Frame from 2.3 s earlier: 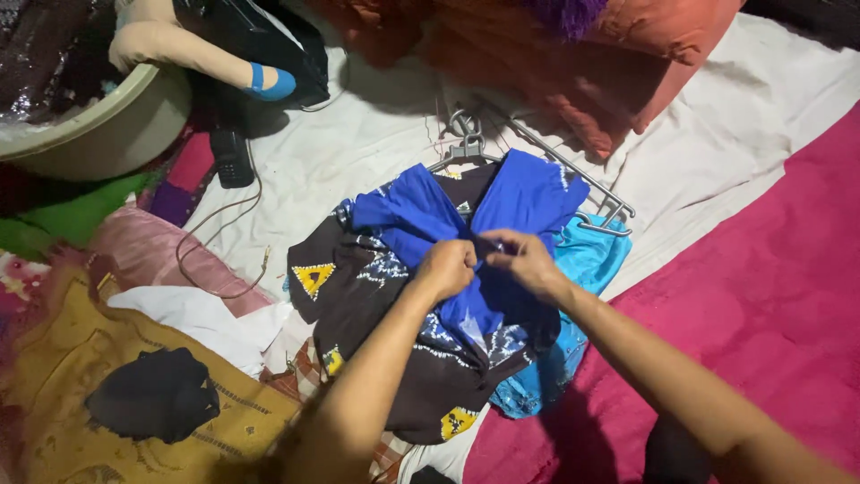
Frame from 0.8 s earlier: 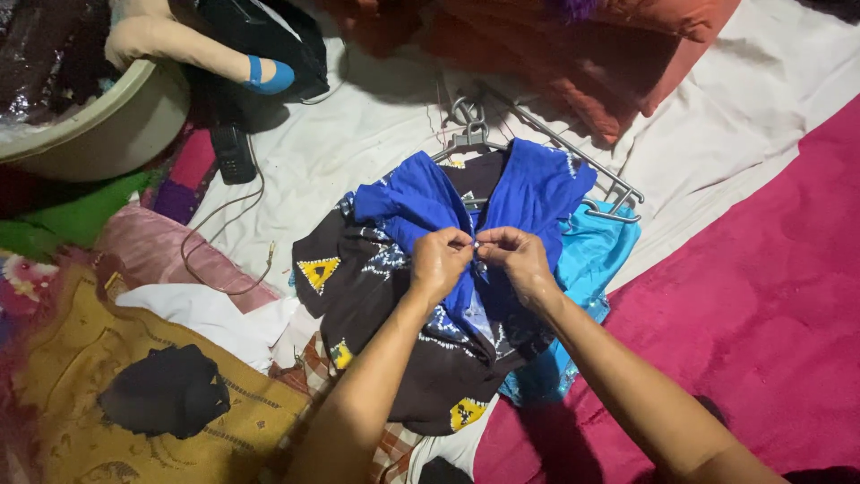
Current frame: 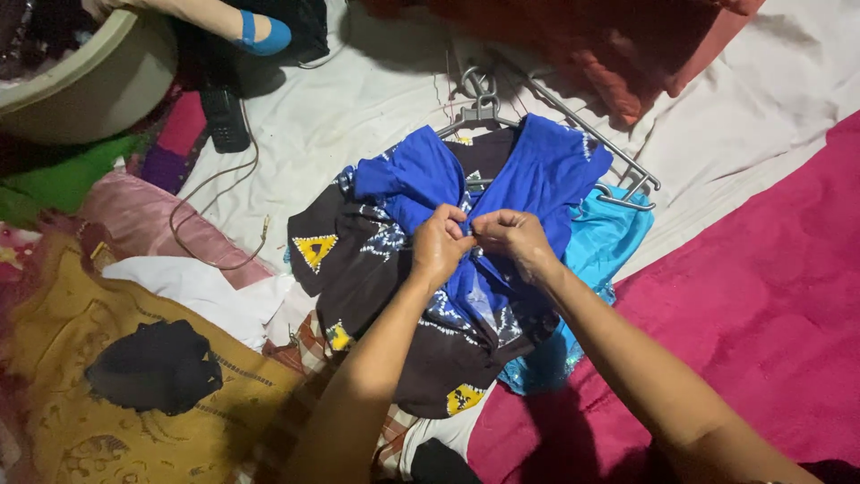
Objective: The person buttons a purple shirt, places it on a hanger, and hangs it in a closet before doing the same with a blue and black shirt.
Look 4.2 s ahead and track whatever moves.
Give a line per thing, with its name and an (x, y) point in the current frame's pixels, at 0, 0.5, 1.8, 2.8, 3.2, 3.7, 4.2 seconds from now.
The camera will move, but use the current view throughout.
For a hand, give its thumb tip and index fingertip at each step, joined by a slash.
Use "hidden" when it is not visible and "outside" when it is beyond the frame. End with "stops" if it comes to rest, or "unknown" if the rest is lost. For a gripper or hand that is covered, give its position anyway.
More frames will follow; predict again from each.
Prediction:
left hand: (475, 238)/(464, 220) (474, 248)/(461, 228) (472, 235)/(471, 233) (470, 247)/(468, 237) (477, 248)/(473, 234) (474, 248)/(471, 237) (469, 225)/(469, 226)

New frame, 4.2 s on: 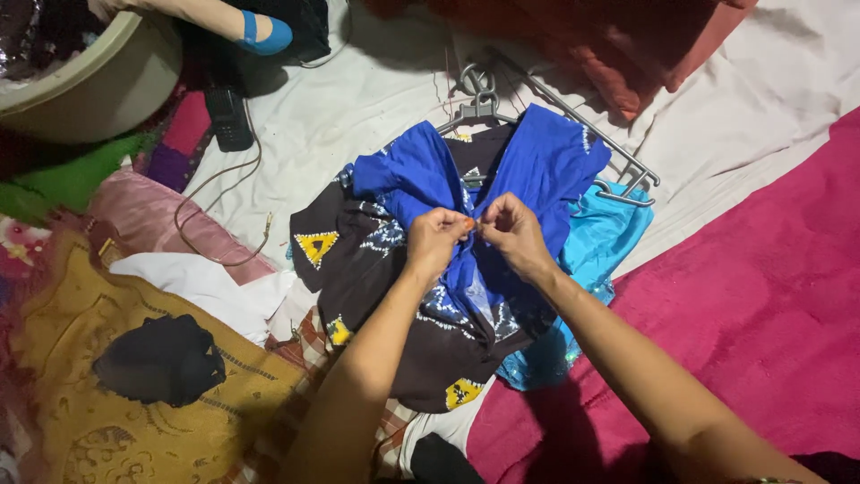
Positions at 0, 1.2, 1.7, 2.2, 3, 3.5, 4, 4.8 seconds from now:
left hand: (470, 221)/(470, 222) (469, 244)/(469, 242) (470, 243)/(471, 241) (471, 249)/(468, 242) (477, 251)/(469, 238) (470, 276)/(455, 269) (469, 249)/(464, 245) (474, 243)/(475, 242)
right hand: (480, 227)/(491, 218) (481, 252)/(481, 243) (482, 247)/(481, 241) (481, 243)/(476, 240) (478, 242)/(484, 234) (501, 231)/(501, 227) (481, 257)/(487, 247) (485, 250)/(486, 242)

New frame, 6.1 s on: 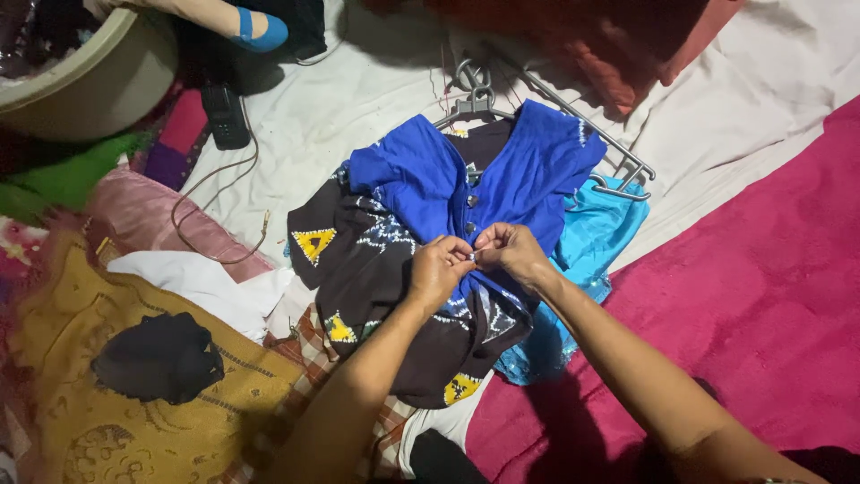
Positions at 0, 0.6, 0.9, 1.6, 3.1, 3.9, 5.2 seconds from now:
blue and black patterned shirt: (446, 249) (447, 251) (446, 252) (441, 259) (421, 208) (494, 116) (213, 191)
grey plastic hanger: (473, 110) (473, 110) (473, 110) (467, 115) outside outside outside
left hand: (474, 264)/(471, 253) (479, 258)/(475, 249) (467, 241)/(468, 244) (427, 230)/(421, 210) (253, 67)/(223, 24) (328, 117)/(337, 112) (82, 304)/(68, 257)
right hand: (480, 256)/(481, 246) (483, 253)/(486, 241) (479, 246)/(483, 238) (510, 134)/(507, 110) outside outside (398, 11)/outside

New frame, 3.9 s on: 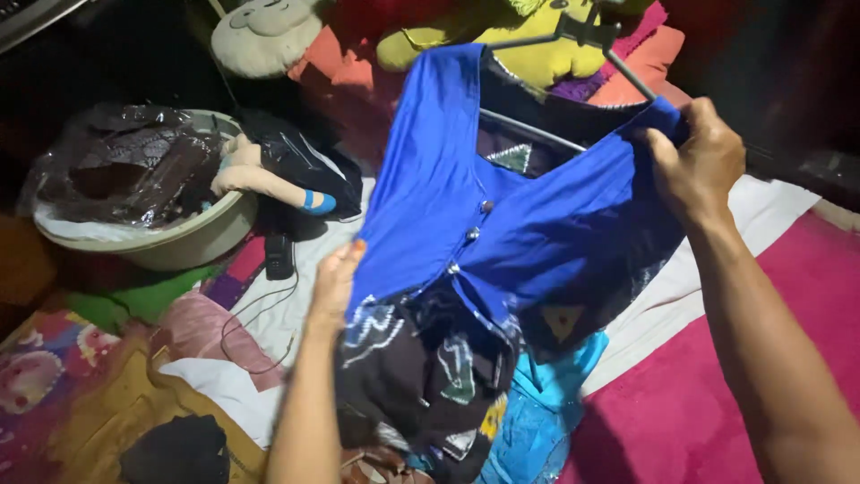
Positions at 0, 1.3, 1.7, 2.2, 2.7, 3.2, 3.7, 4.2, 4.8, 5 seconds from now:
blue and black patterned shirt: (484, 262) (287, 292) (339, 350) (342, 346) (338, 351) (342, 360) (343, 354) (355, 335) (385, 256) (390, 218)
grey plastic hanger: (580, 54) (380, 122) (388, 242) (410, 268) (413, 268) (416, 275) (412, 271) (346, 222) (306, 41) (249, 45)
left hand: (370, 253)/(376, 250) (175, 362)/(177, 327) (303, 378)/(289, 368) (373, 375)/(383, 355) (416, 373)/(420, 341) (430, 382)/(432, 383) (360, 381)/(358, 358) (310, 276)/(267, 238) (234, 87)/(224, 82) (186, 58)/(181, 60)
right hand: (641, 134)/(673, 129) (426, 196)/(431, 188) (444, 288)/(438, 278) (462, 328)/(461, 307) (478, 334)/(478, 327) (470, 326)/(469, 324) (450, 319)/(452, 318) (460, 243)/(456, 239) (579, 203)/(578, 201) (645, 169)/(649, 170)

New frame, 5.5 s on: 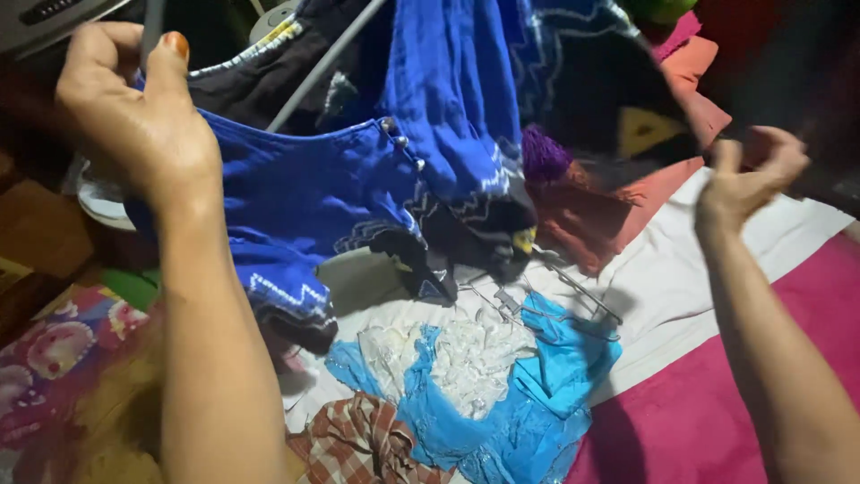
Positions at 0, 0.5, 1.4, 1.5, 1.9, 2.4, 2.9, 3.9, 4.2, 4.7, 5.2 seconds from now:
blue and black patterned shirt: (403, 168) (381, 159) (397, 192) (411, 199) (460, 261) (466, 271) (472, 211) hidden hidden hidden hidden
grey plastic hanger: (255, 47) (294, 39) (294, 90) (270, 82) (363, 96) (465, 132) (508, 133) hidden hidden hidden hidden
left hand: (170, 51)/(163, 61) outside (133, 32)/(128, 50) (125, 43)/(134, 56) (319, 160)/(309, 153) (377, 195)/(366, 177) (356, 204)/(352, 199) outside unknown
right hand: (724, 155)/(746, 143) (510, 211)/(544, 163) (562, 200)/(541, 198) (587, 204)/(565, 203) (643, 203)/(640, 188) (547, 146)/(552, 136) (585, 140)/(594, 139) unknown

